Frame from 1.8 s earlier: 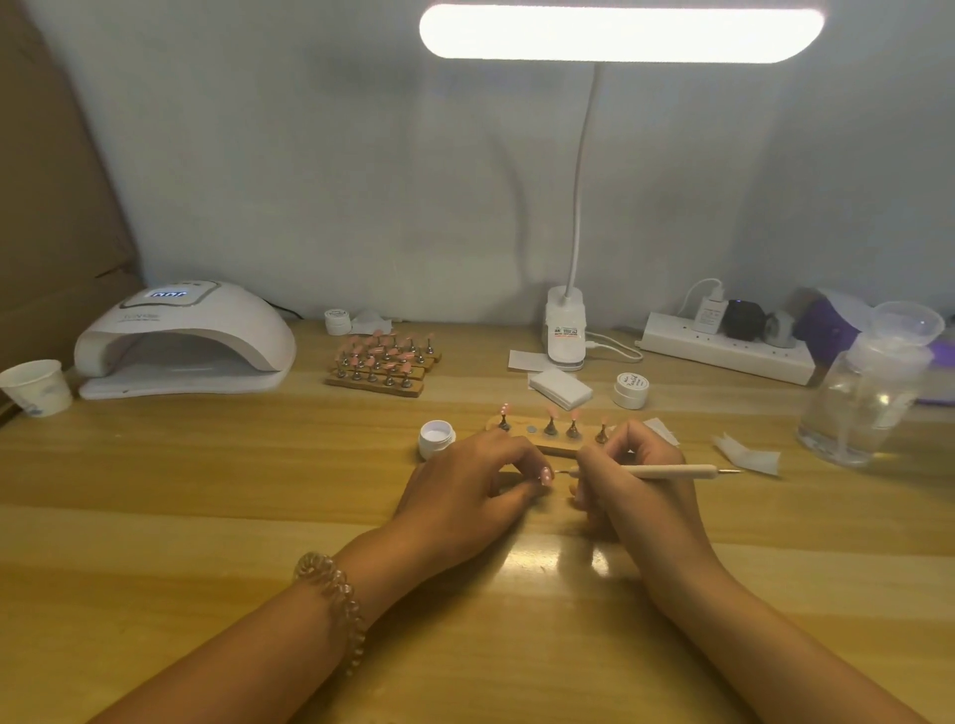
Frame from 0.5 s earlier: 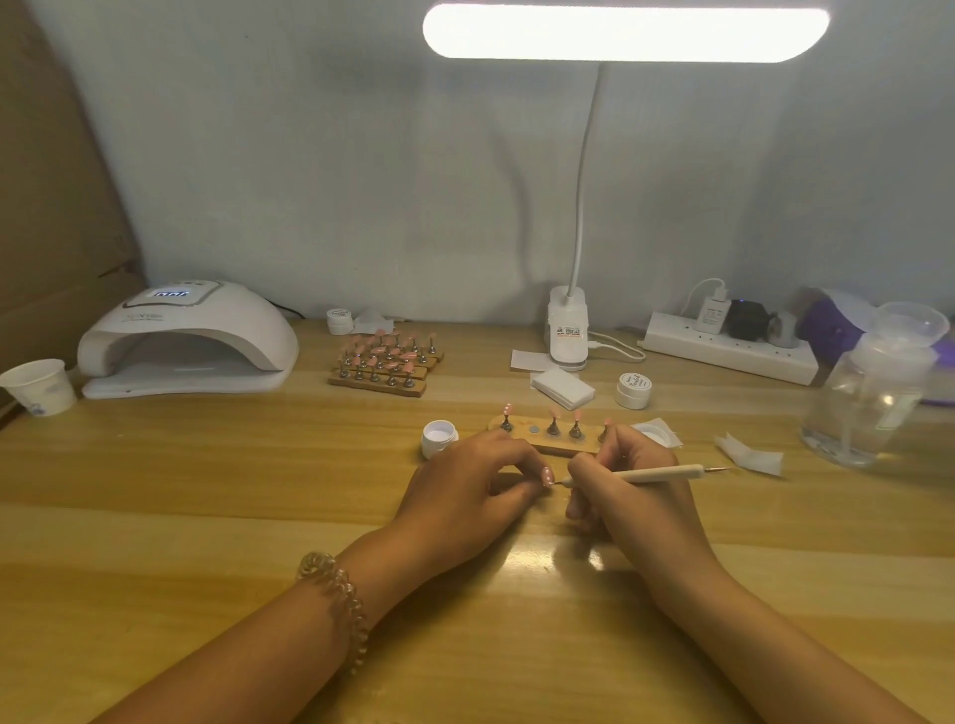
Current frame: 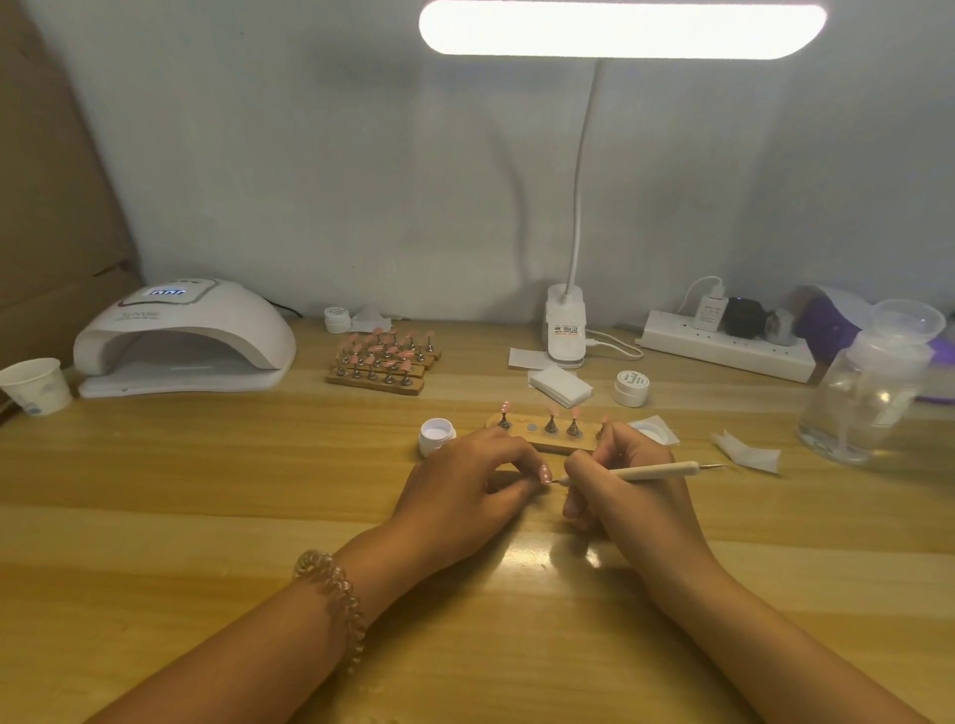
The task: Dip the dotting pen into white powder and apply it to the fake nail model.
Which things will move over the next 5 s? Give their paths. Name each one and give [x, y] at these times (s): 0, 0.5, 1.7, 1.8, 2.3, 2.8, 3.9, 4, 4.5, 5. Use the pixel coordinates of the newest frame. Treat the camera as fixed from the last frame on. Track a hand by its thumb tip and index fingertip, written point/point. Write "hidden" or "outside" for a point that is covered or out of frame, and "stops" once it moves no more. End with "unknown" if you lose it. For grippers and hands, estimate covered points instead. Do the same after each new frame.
cream dotting pen: [642, 472] [643, 472] [643, 471] [642, 471] [642, 472] [642, 471] [645, 472] [645, 472] [663, 467] [687, 440]
right hand: [569, 467]/[589, 478] [571, 466]/[590, 478] [573, 467]/[595, 475] [575, 466]/[593, 476] [573, 466]/[590, 477] [570, 463]/[590, 477] [572, 464]/[592, 478] [570, 463]/[589, 477] [590, 439]/[607, 470] [657, 394]/[646, 394]

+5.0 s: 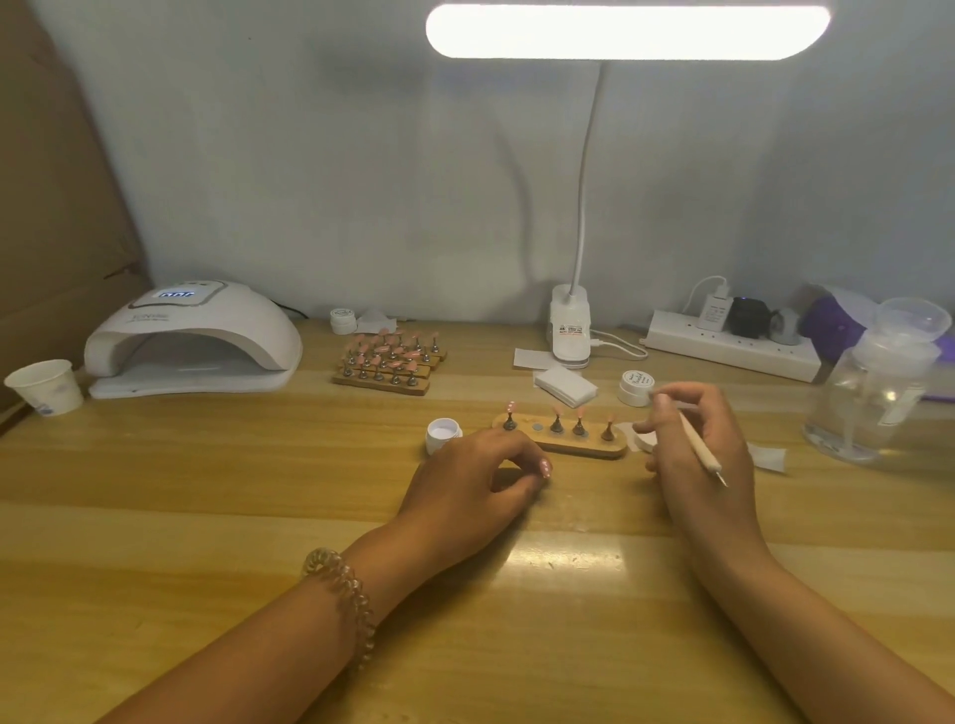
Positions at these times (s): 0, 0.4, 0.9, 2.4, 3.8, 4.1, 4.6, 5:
cream dotting pen: [692, 439] [663, 441] [644, 450] [644, 456] [635, 468] stops
oblong wooden nail stand holder: [561, 437] [561, 437] [558, 440] [559, 453] [555, 483] stops
pink fake nail on metal stand: [545, 470] [541, 471] [539, 466] [530, 446] [526, 463] stops
left hand: [541, 478]/[549, 478] [539, 476]/[543, 471] [541, 475]/[539, 472] [532, 454]/[530, 454] [537, 469]/[527, 468] [536, 470]/[525, 467] stops
right hand: [662, 393]/[652, 393] [609, 440]/[640, 401] [595, 451]/[623, 419] [585, 471]/[627, 419] [586, 503]/[605, 434] stops

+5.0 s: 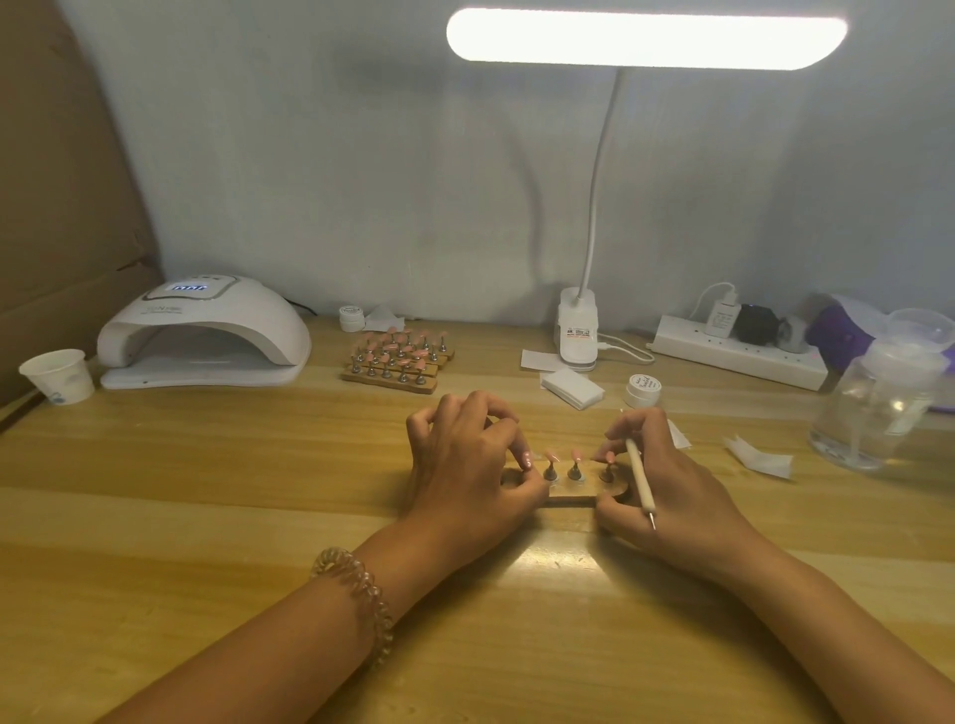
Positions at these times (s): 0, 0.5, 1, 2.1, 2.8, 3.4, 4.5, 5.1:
cream dotting pen: [639, 475] [635, 478] [638, 471] [638, 481] [606, 490] [599, 490] [610, 491] [609, 489]
small open jar of white powder: [451, 430] [451, 430] [451, 430] [451, 430] [474, 450] [508, 468] [528, 482] [529, 481]
oblong wooden nail stand holder: [561, 485] [566, 487] [580, 467] [568, 448] stops
pink fake nail on metal stand: [527, 461] hidden hidden [543, 427] stops
left hand: [540, 467]/[527, 466] [556, 472]/[548, 457] [561, 486]/[560, 482] [568, 492]/[549, 479] [495, 460]/[465, 440] [532, 489]/[507, 456] [547, 512]/[524, 464] [547, 513]/[524, 464]
right hand: [594, 507]/[611, 441] [583, 503]/[610, 440] [584, 482]/[620, 433] [589, 469]/[618, 437] [537, 493]/[586, 451] [552, 483]/[579, 446] [564, 474]/[584, 482] [563, 471]/[584, 480]

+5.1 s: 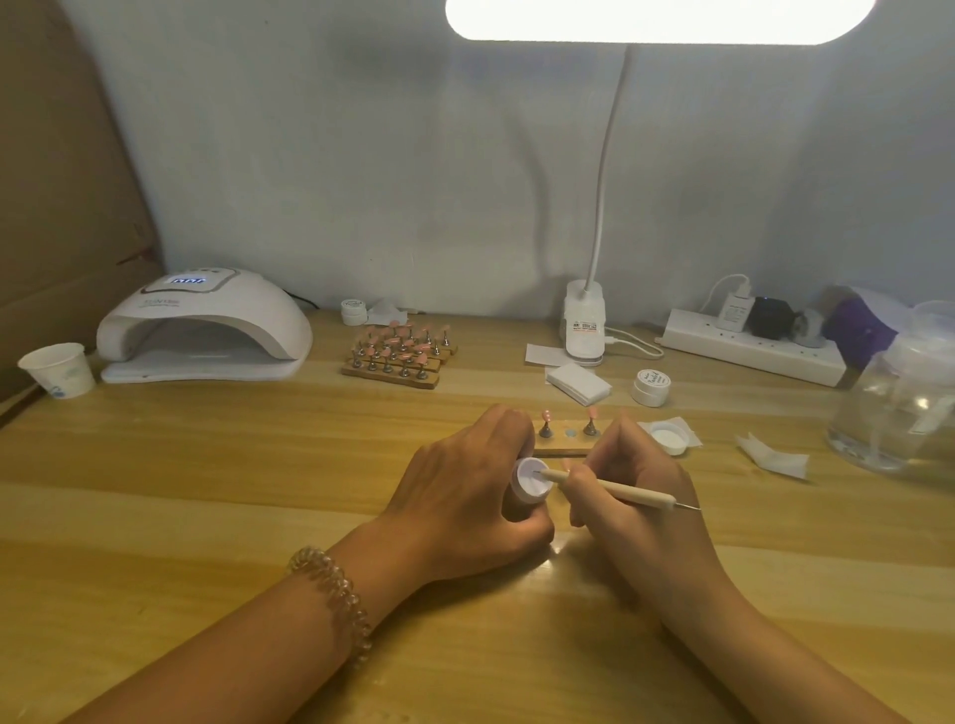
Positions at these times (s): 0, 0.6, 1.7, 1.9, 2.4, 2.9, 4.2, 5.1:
cream dotting pen: [615, 490] [640, 483] [688, 460] [687, 459] [681, 455] [691, 463] [672, 474] [668, 475]
small open jar of white powder: [531, 481] [526, 475] [470, 438] stops
pink fake nail on metal stand: [566, 466] [566, 466] [566, 466] [567, 477] [572, 474] [567, 481] stops
left hand: [550, 513]/[526, 462] [550, 502]/[526, 451] [576, 501]/[559, 472] [577, 495]/[566, 472] [576, 482]/[571, 478] [571, 486]/[564, 486] [568, 490]/[574, 494] [570, 491]/[576, 494]
right hand: [566, 471]/[589, 479] [589, 465]/[605, 472] [613, 411]/[620, 428] [615, 408]/[620, 427] [611, 405]/[608, 427] [617, 407]/[626, 430] [592, 462]/[614, 473] [590, 467]/[612, 473]

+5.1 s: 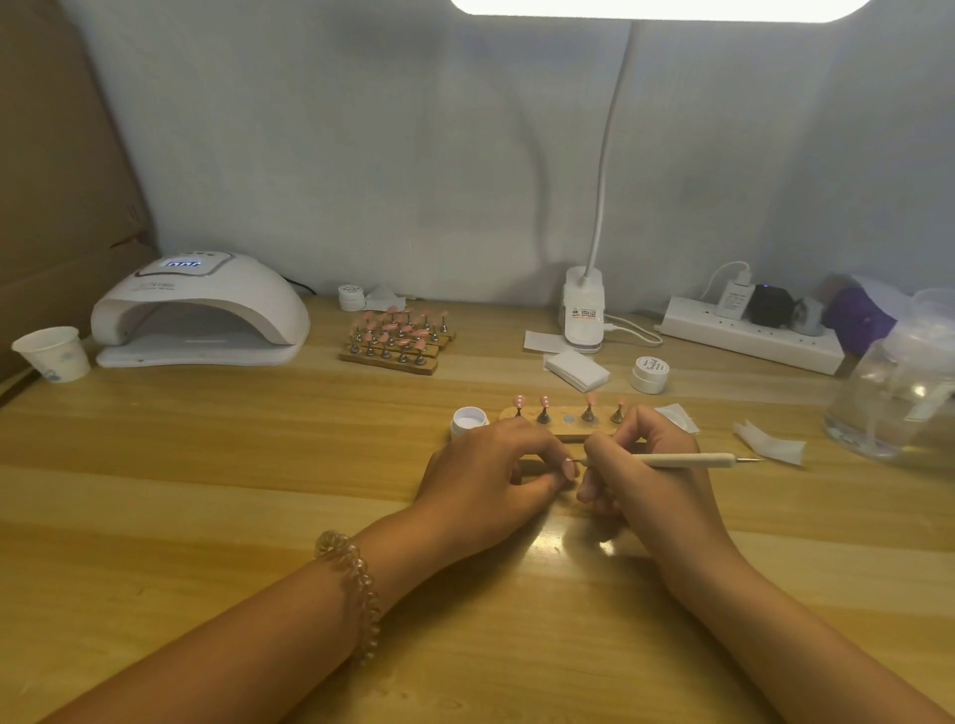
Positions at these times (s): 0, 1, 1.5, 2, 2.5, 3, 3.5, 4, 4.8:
cream dotting pen: [666, 460] [697, 454] [676, 458] [673, 457] [673, 458] [671, 457] [680, 456] [724, 453] [696, 439]
left hand: [567, 476]/[574, 479] [568, 476]/[577, 479] [569, 474]/[575, 475] [569, 476]/[575, 476] [568, 476]/[576, 477] [567, 475]/[574, 477] [569, 475]/[576, 476] [563, 471]/[564, 464] [487, 441]/[456, 408]
right hand: [588, 452]/[610, 458] [609, 431]/[639, 459] [591, 451]/[618, 462] [589, 452]/[614, 463] [590, 454]/[611, 464] [588, 451]/[611, 463] [596, 447]/[619, 461] [639, 402]/[649, 432] [646, 402]/[620, 414]

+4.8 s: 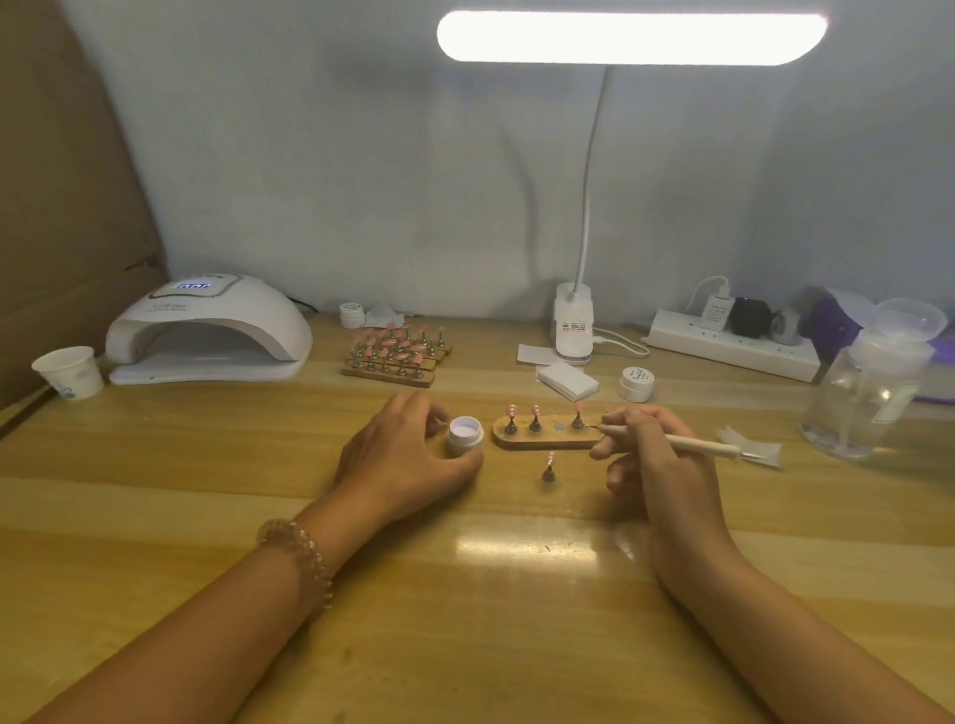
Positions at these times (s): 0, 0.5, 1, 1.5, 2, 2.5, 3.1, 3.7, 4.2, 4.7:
cream dotting pen: [675, 442] [619, 471] [606, 477] [643, 465] [667, 452] [655, 457] [649, 459] stops
small open jar of white powder: [464, 434] [515, 472] [517, 472] [491, 433] [452, 419] stops
left hand: [481, 448]/[452, 417] [532, 503]/[511, 458] [535, 499]/[514, 456] [511, 455]/[487, 430] [480, 435]/[456, 391] [555, 478]/[548, 473] stops
right hand: [628, 408]/[604, 420] [557, 441]/[580, 469] [544, 449]/[572, 473] [586, 405]/[598, 435] [598, 405]/[605, 426] [583, 443]/[604, 460] [576, 451]/[597, 460] stops

